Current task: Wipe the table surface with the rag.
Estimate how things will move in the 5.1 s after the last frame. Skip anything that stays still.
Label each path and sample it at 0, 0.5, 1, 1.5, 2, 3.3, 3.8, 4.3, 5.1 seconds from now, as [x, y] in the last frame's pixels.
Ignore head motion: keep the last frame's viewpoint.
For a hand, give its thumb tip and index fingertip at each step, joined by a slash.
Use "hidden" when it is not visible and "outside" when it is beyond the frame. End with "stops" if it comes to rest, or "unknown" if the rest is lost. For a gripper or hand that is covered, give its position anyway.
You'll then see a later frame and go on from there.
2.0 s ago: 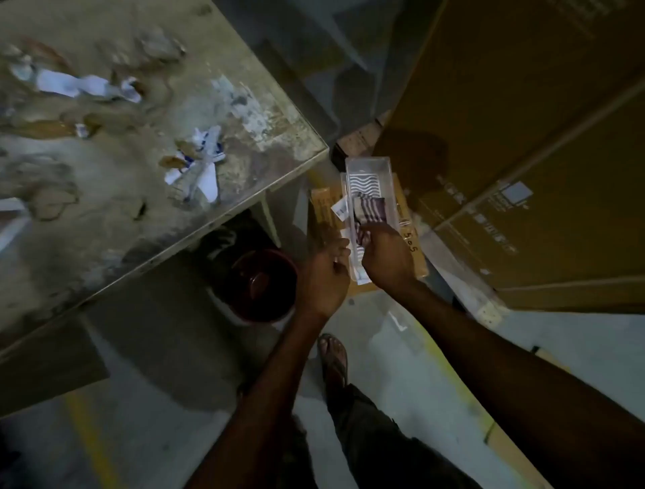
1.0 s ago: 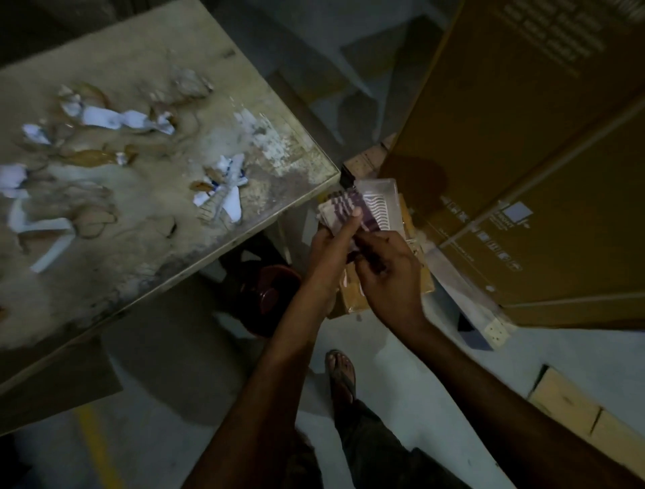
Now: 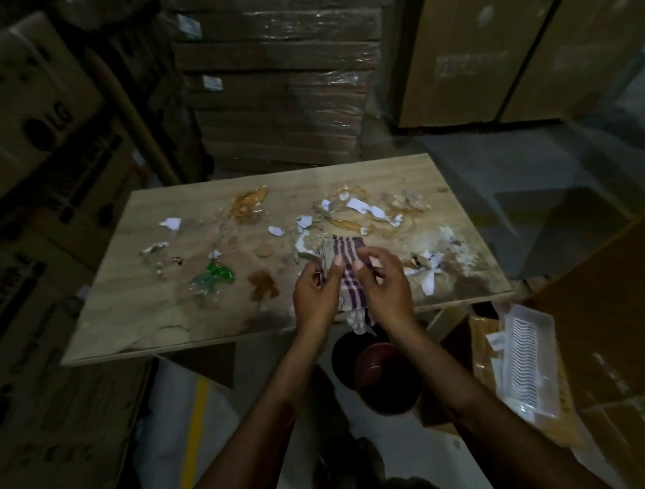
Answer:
striped checked rag: [348, 274] [244, 280] [95, 310] [158, 268] [132, 239] [175, 228] [209, 242] [218, 217] [266, 202]
left hand: [339, 258]/[336, 278] [236, 282]/[246, 284] [74, 319]/[85, 313] [110, 284]/[112, 280] [125, 241]/[129, 243] [155, 246]/[164, 233] [160, 251]/[170, 237] [165, 246]/[171, 235] [197, 215]/[195, 204]
right hand: [357, 263]/[362, 247] [239, 285]/[243, 260] [97, 333]/[95, 306] [157, 285]/[160, 264] [125, 248]/[138, 234] [168, 245]/[177, 228] [211, 253]/[220, 231] [214, 233]/[227, 214] [252, 211]/[269, 203]

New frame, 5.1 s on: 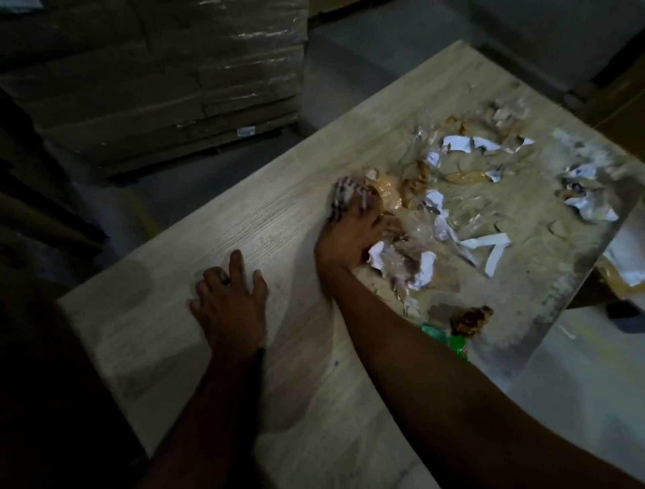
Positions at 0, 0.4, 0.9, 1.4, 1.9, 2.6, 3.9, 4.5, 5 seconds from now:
striped checked rag: [349, 196] [315, 292] [344, 303] [375, 290] [408, 368] [497, 331] [615, 172] [533, 177] [517, 162]
dark brown crumpled tape wad: [471, 320] [471, 320] [471, 320] [471, 320] [471, 320] [503, 280] [443, 257] stops
printed white paper scrap: [588, 196] [588, 196] [588, 196] [588, 196] [588, 196] [588, 196] hidden [505, 208] [517, 230]
left hand: [254, 275]/[230, 257] [288, 293]/[274, 268] [300, 315]/[286, 290] [335, 356]/[319, 326] [374, 396]/[357, 361] [452, 351]/[436, 329] [585, 255]/[577, 231] [565, 252]/[572, 245] [576, 226]/[562, 226]
right hand: [332, 221]/[354, 196] [317, 311]/[326, 275] [348, 327]/[351, 289] [383, 305]/[375, 270] [432, 395]/[413, 359] [517, 345]/[491, 319] [619, 198]/[619, 172] [550, 193]/[540, 169] [539, 178]/[512, 161]

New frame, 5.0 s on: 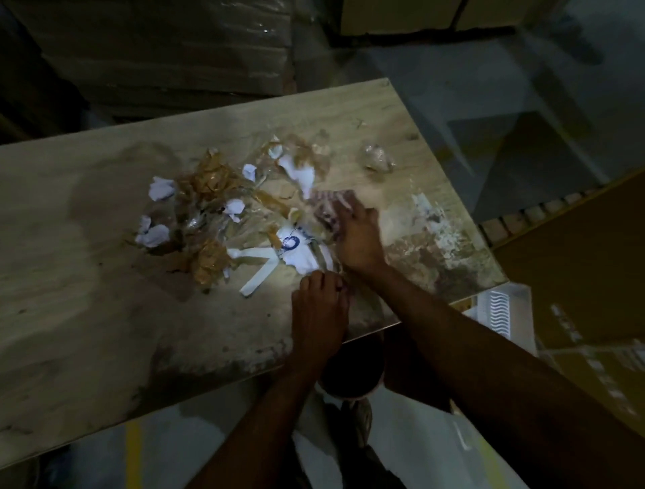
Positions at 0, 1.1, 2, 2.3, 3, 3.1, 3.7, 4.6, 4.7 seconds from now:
striped checked rag: [333, 207] [379, 132] [254, 126] [231, 169] [125, 176] [129, 180] [108, 211] [263, 219] [276, 230]
crumpled tape and paper scraps: [234, 200] [234, 200] [236, 202] [214, 211] [196, 220] [199, 220] [218, 230] [234, 202] [234, 202]
left hand: [341, 291]/[336, 287] [359, 235]/[348, 213] [193, 263]/[164, 252] [128, 277]/[104, 272] [134, 276]/[119, 267] [132, 278]/[117, 267] [121, 282]/[113, 271] [156, 276]/[136, 260] [174, 279]/[154, 259]
right hand: [343, 231]/[338, 205] [373, 153]/[387, 126] [258, 139]/[259, 125] [235, 186]/[232, 177] [142, 184]/[130, 167] [146, 190]/[139, 178] [130, 226]/[127, 211] [250, 217]/[253, 209] [259, 228]/[267, 214]

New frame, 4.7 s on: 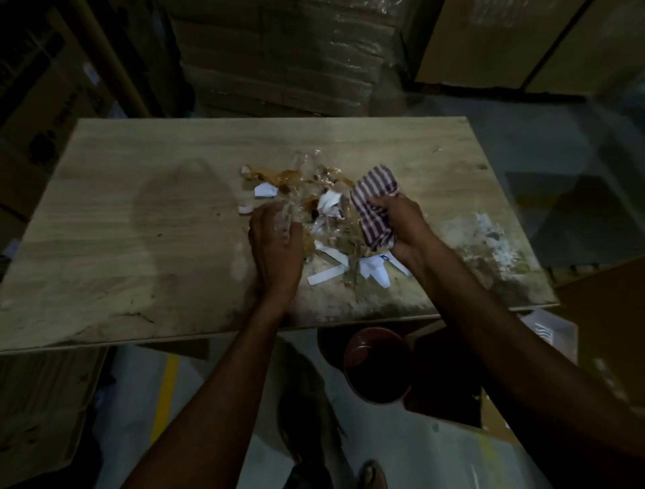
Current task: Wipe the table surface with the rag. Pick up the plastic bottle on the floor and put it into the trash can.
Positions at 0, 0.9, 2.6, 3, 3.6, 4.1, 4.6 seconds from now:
striped checked rag: [374, 205] [411, 386] hidden hidden hidden [375, 382] [385, 395]
crushed green plastic bottle: hidden [272, 367] hidden hidden hidden [357, 358] [360, 373]
left hand: [295, 223]/[280, 208] [360, 394]/[361, 387] unknown
right hand: [364, 199]/[367, 193] [402, 384]/[388, 379] unknown

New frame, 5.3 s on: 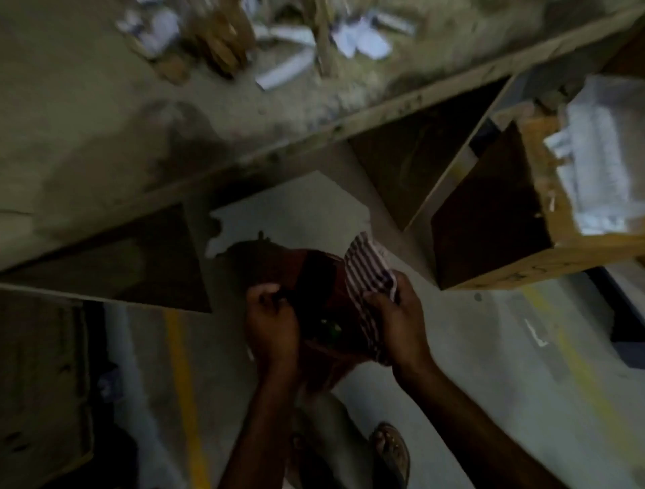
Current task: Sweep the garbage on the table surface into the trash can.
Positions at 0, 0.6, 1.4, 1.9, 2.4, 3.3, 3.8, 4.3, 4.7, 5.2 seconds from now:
striped checked rag: [368, 280] [277, 111] outside [290, 46] [301, 72] [313, 190] outside [247, 113] [303, 86] outside
red plastic trash bucket: [321, 311] [320, 249] [369, 218] [361, 214] [359, 214] [350, 225] [331, 217] [331, 222] [336, 221] [392, 196]
bent white paper strip: [287, 55] [287, 55] [287, 55] [266, 114] [260, 133] [251, 140] [251, 140] hidden hidden hidden
printed white paper scrap: [365, 35] [365, 35] [365, 35] [436, 79] hidden hidden hidden hidden hidden hidden
left hand: [282, 305]/[277, 289] [239, 244]/[228, 242] [311, 201]/[285, 185] [320, 202]/[285, 193] [314, 203]/[278, 194] [286, 220]/[253, 207] [278, 231]/[243, 219] [282, 234]/[240, 223] [287, 229]/[249, 214] [351, 192]/[312, 173]
right hand: [366, 290]/[365, 272] [338, 129]/[298, 75] outside [348, 87]/[300, 46] [341, 120]/[314, 71] [359, 189]/[323, 178] [293, 8]/outside [319, 130]/[256, 106] [376, 114]/[313, 57] outside

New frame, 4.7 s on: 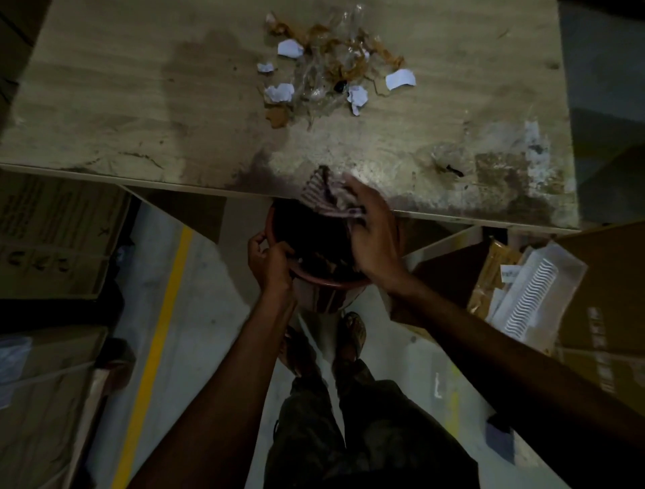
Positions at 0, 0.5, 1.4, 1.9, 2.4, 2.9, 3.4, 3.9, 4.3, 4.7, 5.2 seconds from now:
striped checked rag: [331, 196] [435, 132] [381, 186] [362, 209] [465, 124] [349, 201] [259, 17] [261, 145] [266, 219] [262, 210] [313, 185]
red plastic trash bucket: [328, 247] [377, 247] [343, 244] [343, 250] [387, 249] [353, 239] [322, 228] [300, 229] [297, 241] [299, 241] [320, 243]
crumpled tape and paper scraps: [331, 67] [331, 67] [331, 67] [331, 67] [331, 67] [331, 67] [348, 53] [340, 77] stops
left hand: [289, 252]/[274, 233] [333, 249]/[320, 225] [304, 250]/[289, 226] [306, 252]/[293, 228] [339, 238]/[328, 216] [317, 236]/[301, 214] [276, 230]/[264, 212] [262, 242]/[244, 223] [258, 242]/[239, 228] [255, 246]/[243, 232] [285, 255]/[266, 236]
right hand: [357, 228]/[343, 184] [449, 162]/[441, 134] [369, 200]/[378, 182] [361, 228]/[362, 204] [461, 148]/[485, 127] [378, 234]/[360, 195] [287, 31]/[269, 5] [275, 170]/[268, 145] [281, 241]/[261, 221] [292, 215]/[276, 189] [352, 208]/[325, 178]

